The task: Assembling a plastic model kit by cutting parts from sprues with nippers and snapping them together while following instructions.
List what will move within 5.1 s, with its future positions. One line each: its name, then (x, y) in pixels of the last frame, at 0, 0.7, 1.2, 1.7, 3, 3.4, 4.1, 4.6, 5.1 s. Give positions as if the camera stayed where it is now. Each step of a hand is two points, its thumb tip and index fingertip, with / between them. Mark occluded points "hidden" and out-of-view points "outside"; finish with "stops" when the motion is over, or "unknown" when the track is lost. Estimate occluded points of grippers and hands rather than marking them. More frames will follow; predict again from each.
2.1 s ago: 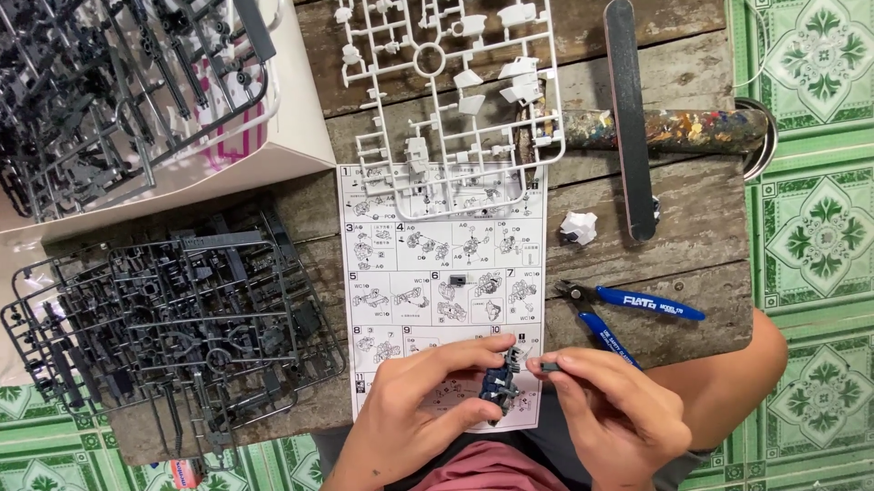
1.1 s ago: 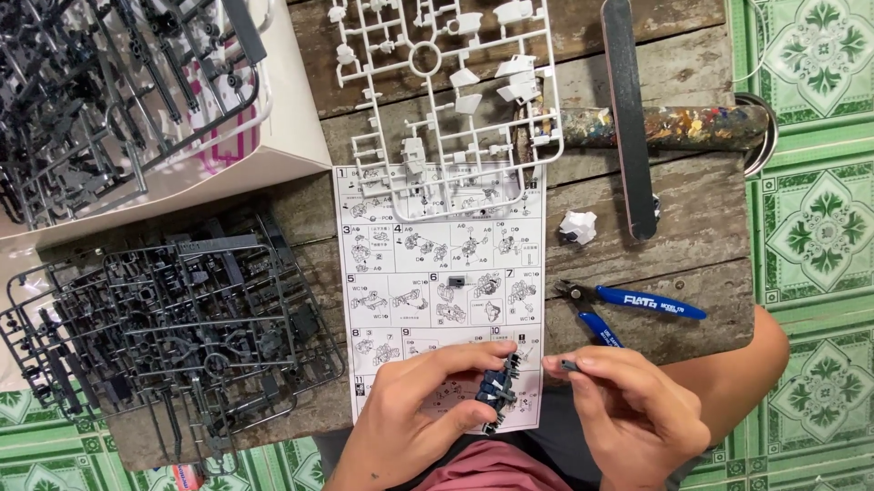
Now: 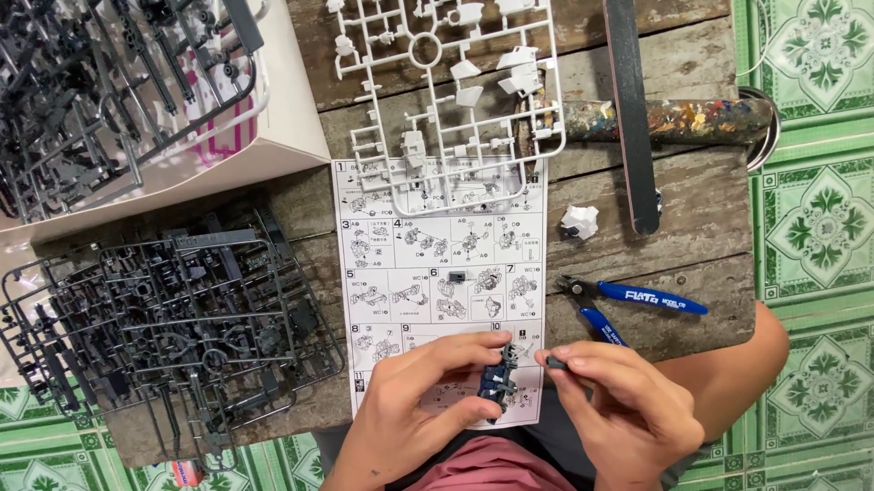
dark blue and grey model assembly: (497, 382) (507, 386) (507, 386) (502, 384) (436, 355) (449, 355) (465, 381) (471, 393) (464, 379)
small grey plastic part: (554, 363) (528, 371) (525, 372) (523, 367) hidden hidden hidden hidden hidden
small grey plastic part: (455, 277) (455, 277) (455, 277) (455, 277) (464, 290) (473, 335) (488, 405) (487, 418) hidden
left hand: (501, 406)/(497, 360) (506, 424)/(505, 374) (506, 421)/(509, 370) (499, 415)/(504, 371) (418, 372)/(434, 328) (438, 383)/(448, 324) (476, 409)/(450, 374) (478, 422)/(457, 387) (438, 396)/(475, 335)
right hand: (551, 362)/(572, 363) (528, 378)/(551, 379) (532, 377)/(544, 381) (533, 374)/(544, 373) (487, 296)/(477, 269) (516, 350)/(512, 348) (504, 390)/(509, 392) (504, 410)/(507, 410) (511, 395)/(532, 376)

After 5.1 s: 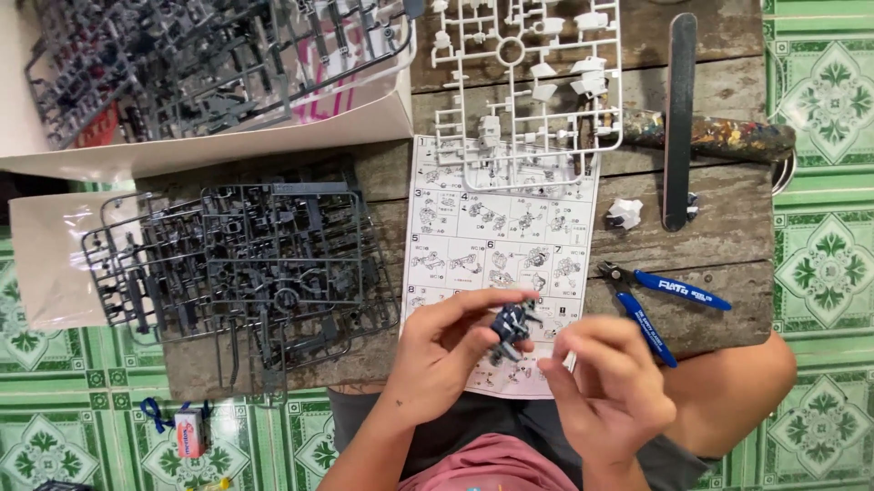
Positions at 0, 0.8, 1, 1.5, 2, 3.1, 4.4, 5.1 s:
dark blue and grey model assembly: (512, 327) (538, 340) (549, 351) (538, 316) (522, 297) (522, 296) (523, 300) (497, 287)
left hand: (492, 334)/(521, 296) (495, 335)/(514, 319) (533, 383)/(529, 347) (529, 343)/(516, 319) (512, 325)/(502, 302) (505, 318)/(503, 302) (504, 322)/(504, 305) (475, 306)/(473, 299)
right hand: (546, 357)/(569, 338) (548, 354)/(564, 337) (557, 360)/(569, 345) (622, 334)/(624, 328) (621, 311)/(623, 300) (619, 307)/(619, 295) (617, 306)/(618, 293) outside

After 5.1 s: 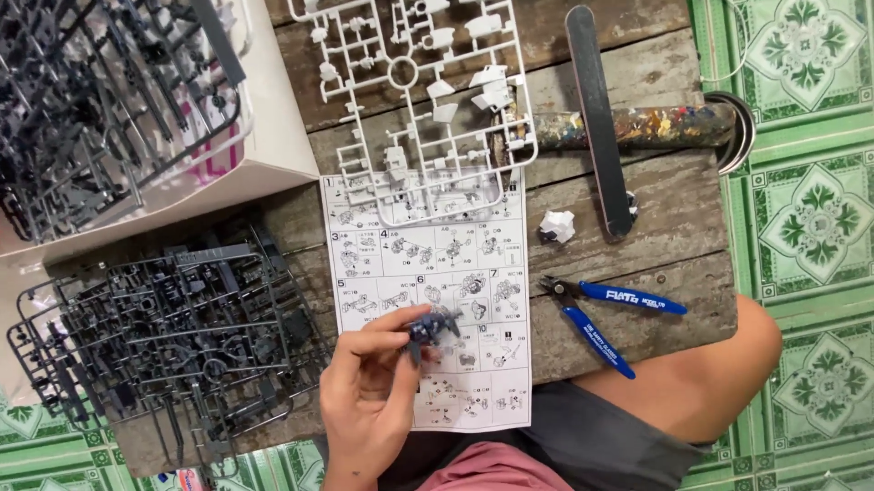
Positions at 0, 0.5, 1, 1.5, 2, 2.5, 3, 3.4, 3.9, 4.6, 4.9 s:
dark blue and grey model assembly: (432, 330) (384, 343) (336, 391) (362, 293) (367, 287) (463, 364) (602, 359) (611, 352) (585, 384) (517, 402) (511, 403)
white and black model assembly: (556, 226) (556, 226) (556, 226) (556, 226) (556, 226) (556, 226) (556, 226) (467, 304) (310, 441) (346, 453) (365, 441)
left hand: (411, 353)/(405, 348) (371, 362)/(354, 354) (324, 408)/(296, 404) (376, 329)/(349, 325) (380, 320)/(354, 315) (454, 389)/(450, 367) (488, 315)/(523, 280) (509, 247)/(527, 251) (336, 454)/(317, 407) (353, 471)/(359, 420) (366, 456)/(373, 409)
right hand: outside/(541, 488) (512, 404)/(514, 359) (521, 367)/(515, 307) (586, 330)/(578, 298) (581, 322)/(588, 295) (471, 395)/(467, 359) (592, 380)/(623, 340) (609, 380)/(631, 341) (601, 422)/(605, 340) (526, 439)/(527, 382) (519, 440)/(521, 384)

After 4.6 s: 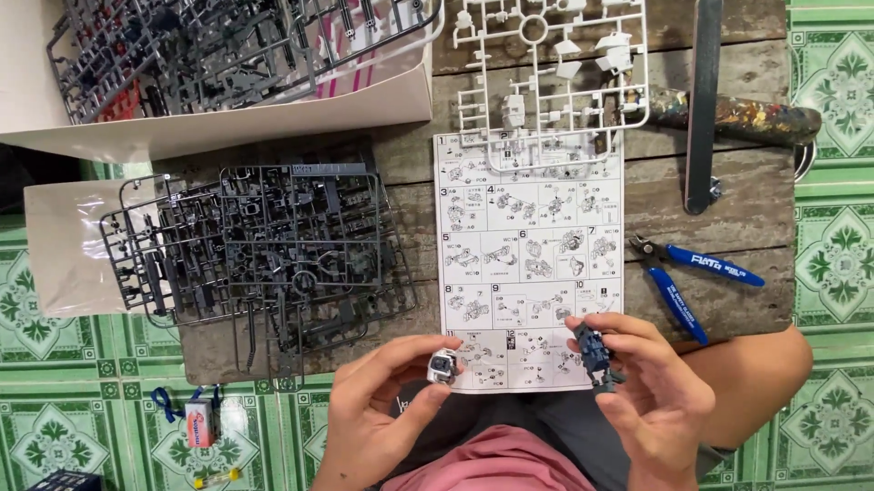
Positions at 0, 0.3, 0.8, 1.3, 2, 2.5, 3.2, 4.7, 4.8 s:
dark blue and grey model assembly: (594, 355) (587, 355) (572, 365) (568, 368) (528, 390) (572, 369) (594, 349) (659, 195) (660, 193)
white and black model assembly: (442, 367) (454, 364) (473, 373) (455, 366) (477, 387) (437, 375) (403, 365) (508, 338) (508, 337)
left hand: (447, 384)/(450, 344) (453, 378)/(457, 340) (475, 391)/(471, 355) (460, 384)/(444, 369) (480, 403)/(463, 383) (439, 389)/(426, 369) (396, 371)/(397, 359) (505, 348)/(513, 327) (502, 344)/(511, 325)
right hand: (602, 387)/(604, 338) (596, 388)/(597, 340) (575, 397)/(579, 349) (574, 403)/(575, 354) (535, 427)/(536, 374) (566, 400)/(575, 355) (587, 370)/(603, 335) (644, 227)/(643, 189) (646, 227)/(641, 190)

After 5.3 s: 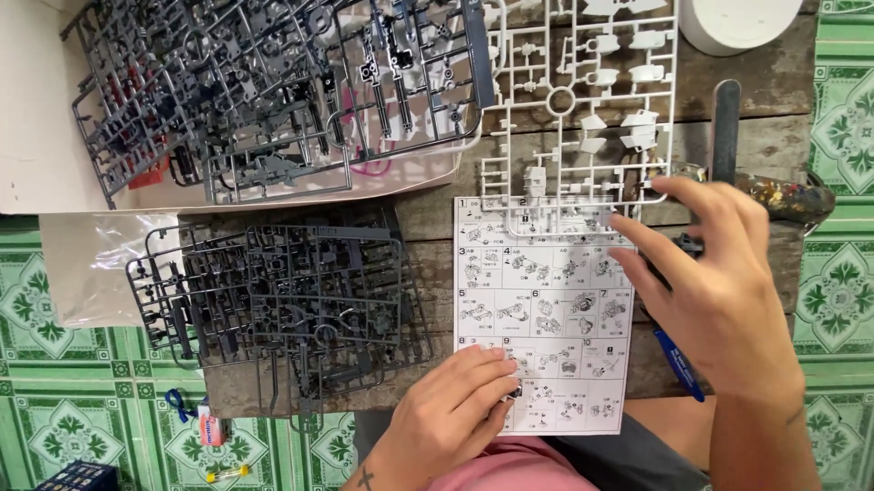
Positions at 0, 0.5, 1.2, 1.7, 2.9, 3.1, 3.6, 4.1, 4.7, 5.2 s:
white and black model assembly: (515, 390) (512, 389) (499, 378) (497, 366) (533, 385) (529, 380) (536, 360) (537, 355) (538, 336) (543, 337)
left hand: (510, 399)/(516, 380) (508, 398)/(514, 380) (516, 395)/(503, 364) (494, 380)/(495, 354) (547, 404)/(547, 361) (537, 393)/(547, 360) (519, 396)/(512, 328) (284, 334)/(228, 287) (210, 229)/(157, 163) (135, 119)/(120, 56)
right hand: (617, 249)/(620, 226) (614, 273)/(619, 250) (540, 368)/(536, 322) (551, 369)/(545, 341) (548, 398)/(549, 362) (543, 391)/(548, 365) (546, 378)/(551, 348) (539, 375)/(533, 338) (535, 367)/(531, 326) (541, 361)/(532, 325)

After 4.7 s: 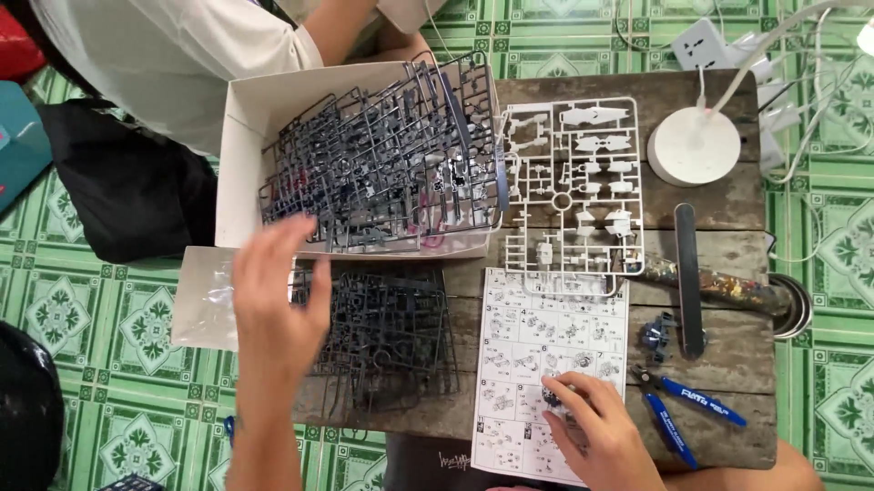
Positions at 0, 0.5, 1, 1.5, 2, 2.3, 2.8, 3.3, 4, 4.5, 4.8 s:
small dark grey sprue: (393, 327) (393, 327) (393, 327) (392, 350) (559, 420) (562, 399) (354, 349) (240, 372) (272, 372) (221, 397) (334, 334)
large dark grey sprue: hidden hidden hidden hidden (362, 324) (362, 324) (362, 324) (362, 324) (352, 337) (372, 336) (362, 343)
left hand: (334, 265)/(318, 223) (308, 199)/(309, 167) (375, 364)/(333, 317) (385, 395)/(342, 343) (484, 456)/(476, 399) (358, 383)/(361, 344) (293, 357)/(286, 312) (205, 356)/(203, 341) (218, 344)/(212, 340) (185, 362)/(190, 354) (245, 339)/(248, 324)
right hand: (548, 419)/(545, 380) (553, 414)/(547, 379) (558, 414)/(553, 379) (556, 406)/(553, 374) (611, 427)/(602, 403) (617, 416)/(619, 366) (502, 375)/(497, 319) (435, 339)/(439, 322) (410, 331)/(421, 335) (443, 361)/(455, 352) (441, 357)/(439, 336)

